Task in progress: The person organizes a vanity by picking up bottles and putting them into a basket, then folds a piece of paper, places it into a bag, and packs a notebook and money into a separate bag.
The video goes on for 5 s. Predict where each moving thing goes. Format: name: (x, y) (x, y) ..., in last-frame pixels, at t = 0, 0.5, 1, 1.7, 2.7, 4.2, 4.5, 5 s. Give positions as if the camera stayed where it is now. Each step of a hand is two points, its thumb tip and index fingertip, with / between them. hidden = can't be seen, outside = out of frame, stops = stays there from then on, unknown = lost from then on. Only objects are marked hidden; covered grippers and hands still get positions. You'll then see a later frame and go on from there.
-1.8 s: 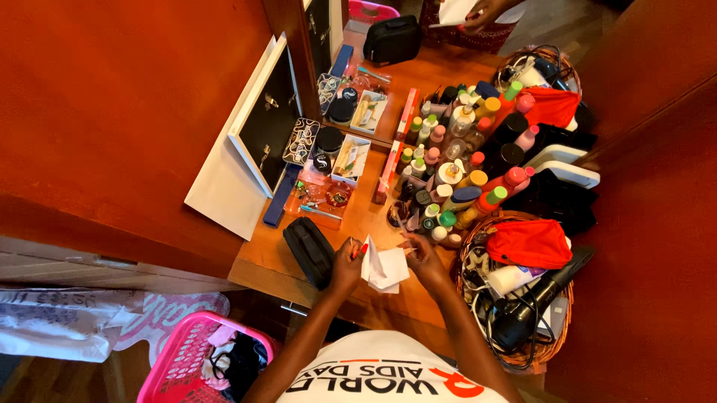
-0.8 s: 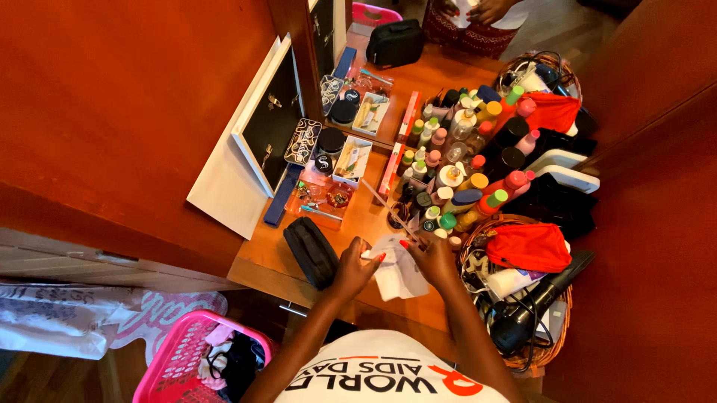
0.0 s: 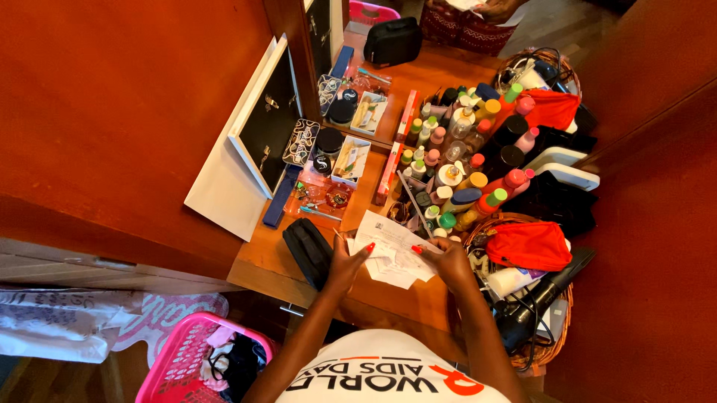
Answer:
white printed sheet of paper: (394, 250) (399, 256) (396, 248) (398, 251) (400, 245) (399, 236) (399, 238) (394, 230)
long thin nail file: (414, 204) (435, 202) (440, 225) (443, 223) (454, 217) (452, 222) (462, 218) (459, 230)
left hand: (367, 245)/(357, 235) (365, 247)/(356, 238) (361, 241)/(352, 233) (360, 241)/(349, 243) (365, 250)/(351, 224) (357, 251)/(350, 241) (356, 249)/(352, 240) (353, 266)/(362, 228)
right hand: (420, 249)/(420, 247) (427, 247)/(429, 239) (433, 251)/(442, 233) (440, 249)/(440, 247) (442, 245)/(444, 242) (441, 247)/(442, 235) (440, 243)/(441, 246) (433, 243)/(439, 245)

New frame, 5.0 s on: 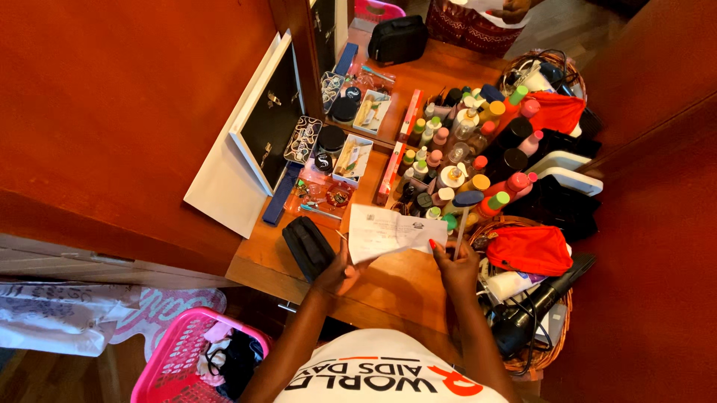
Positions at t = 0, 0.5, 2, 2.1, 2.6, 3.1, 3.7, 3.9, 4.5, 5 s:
white printed sheet of paper: (394, 232) (381, 234) (381, 246) (383, 245) (393, 239) (391, 237) (383, 234) stops
long thin nail file: (460, 233) (440, 239) (367, 198) (381, 195) (381, 191) (366, 199) (363, 207) (363, 214) (359, 245) (367, 242)
left hand: (352, 267)/(362, 229) (369, 258)/(374, 246) (357, 253)/(366, 239) (358, 253)/(366, 241) (365, 252)/(376, 248) (363, 242)/(374, 234) (354, 234)/(376, 228) stops
right hand: (433, 246)/(439, 248) (428, 255)/(431, 251) (406, 239)/(407, 216) (407, 235)/(410, 217) (420, 224)/(422, 218) (414, 225)/(415, 218) (408, 227)/(409, 214) (407, 229)/(408, 220) (401, 243)/(399, 231) (408, 244)/(407, 227)

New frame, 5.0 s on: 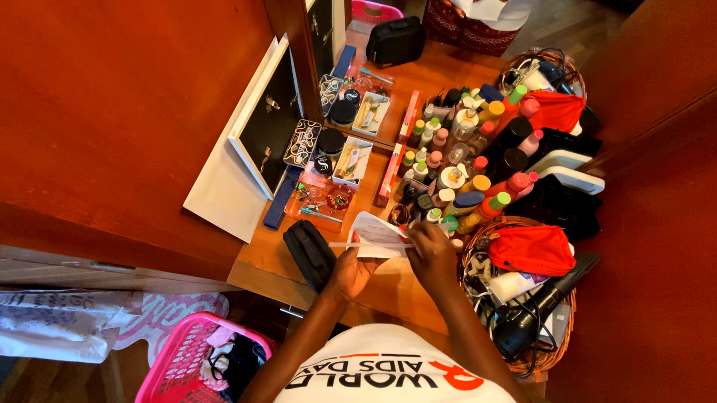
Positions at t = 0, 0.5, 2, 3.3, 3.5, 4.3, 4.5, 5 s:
white printed sheet of paper: (379, 236) (396, 232) (407, 233) (370, 203) (360, 173) (352, 151) stops
long thin nail file: (367, 245) (450, 214) hidden (379, 164) (371, 150) (383, 160) (386, 163) (406, 180)
small orange-handled metal tool: hidden hidden hidden (312, 257) (309, 265) (334, 256) hidden hidden
black zippered pouch: (309, 255) (309, 255) (309, 255) (309, 255) (309, 255) (332, 259) (357, 231) (382, 199)
left hand: (355, 236)/(374, 229) (354, 236)/(373, 228) (400, 265)/(400, 254) (324, 252)/(320, 255) (319, 263)/(309, 262) (332, 262)/(328, 256) (346, 237)/(343, 223) (380, 199)/(380, 191)
right hand: (408, 246)/(407, 230) (430, 230)/(455, 211) (407, 243)/(407, 231) (369, 207)/(368, 200) (360, 173)/(361, 168) (382, 195)/(381, 179) (387, 189)/(387, 175) (401, 202)/(404, 187)

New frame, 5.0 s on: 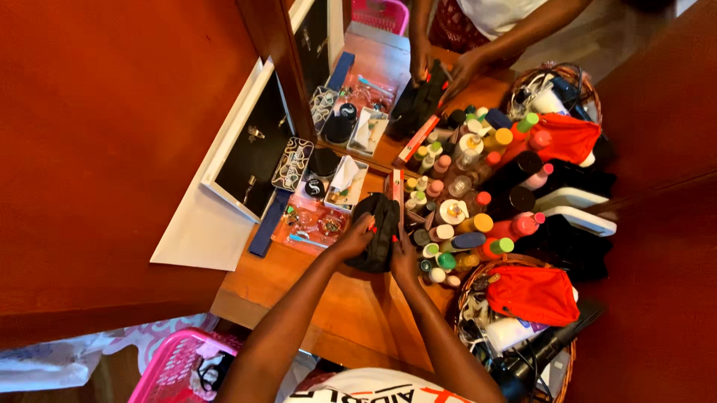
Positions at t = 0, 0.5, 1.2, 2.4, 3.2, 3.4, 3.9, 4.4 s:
long thin nail file: (401, 215) (372, 195) (380, 202) hidden hidden hidden hidden hidden
small orange-handled metal tool: hidden hidden hidden hidden (452, 325) (453, 330) (414, 359) outside
black zippered pouch: (374, 233) (366, 214) (376, 197) stops
left hand: (372, 232)/(373, 223) (360, 208)/(363, 202) (364, 196)/(366, 188) (440, 320)/(445, 320) (450, 330)/(456, 333) (449, 330)/(455, 333) (409, 360)/(416, 356) outside
right hand: (394, 239)/(398, 223) (376, 226)/(376, 211) (388, 232)/(388, 215) (538, 399)/(540, 393) (464, 358)/(480, 334) (471, 361)/(484, 337) (439, 380)/(435, 360) (473, 362)/(492, 357)

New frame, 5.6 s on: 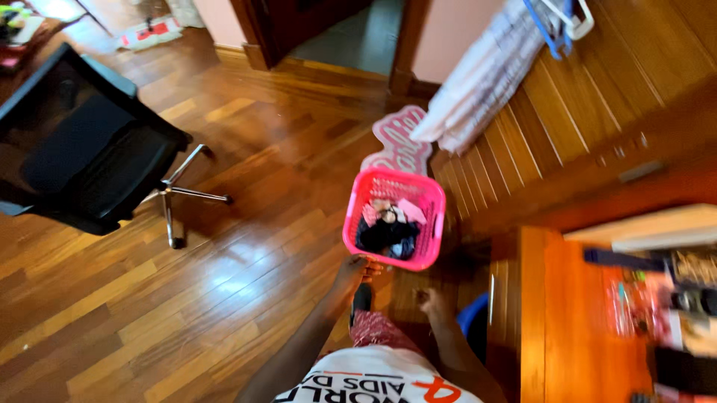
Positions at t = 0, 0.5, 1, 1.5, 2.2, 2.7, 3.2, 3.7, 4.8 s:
left hand: (368, 258)/(375, 260) (290, 232)/(304, 233) (95, 263)/(116, 244) outside outside outside outside outside outside
right hand: (490, 269)/(478, 265) (321, 133)/(307, 137) (95, 269)/(90, 258) outside outside outside outside outside outside

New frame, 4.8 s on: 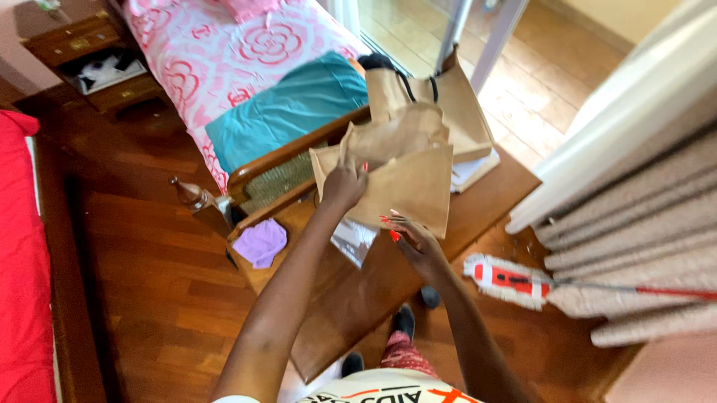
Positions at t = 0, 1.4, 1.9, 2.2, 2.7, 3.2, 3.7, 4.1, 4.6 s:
jute tote bag with tan handles: (387, 179) (379, 234) (392, 215) (392, 194) (402, 200) (415, 202) (420, 217) (425, 224) (435, 239)
blue spiral notebook: hidden (421, 168) (421, 168) (391, 176) (373, 201) (384, 218) (438, 227) (436, 232) (459, 255)
left hand: (360, 170)/(350, 159) (375, 253)/(371, 247) (365, 209)/(360, 202) (376, 237)/(368, 214) (371, 261)/(366, 237) (372, 255)/(354, 249) (376, 252)/(337, 239) (369, 256)/(341, 238) (372, 246)/(350, 234)
right hand: (396, 238)/(388, 222) (440, 145)/(434, 139) (443, 170)/(435, 165) (393, 204)/(385, 202) (344, 218)/(340, 221) (356, 222)/(353, 224) (404, 231)/(401, 233) (419, 238)/(415, 239) (459, 251)/(457, 250)

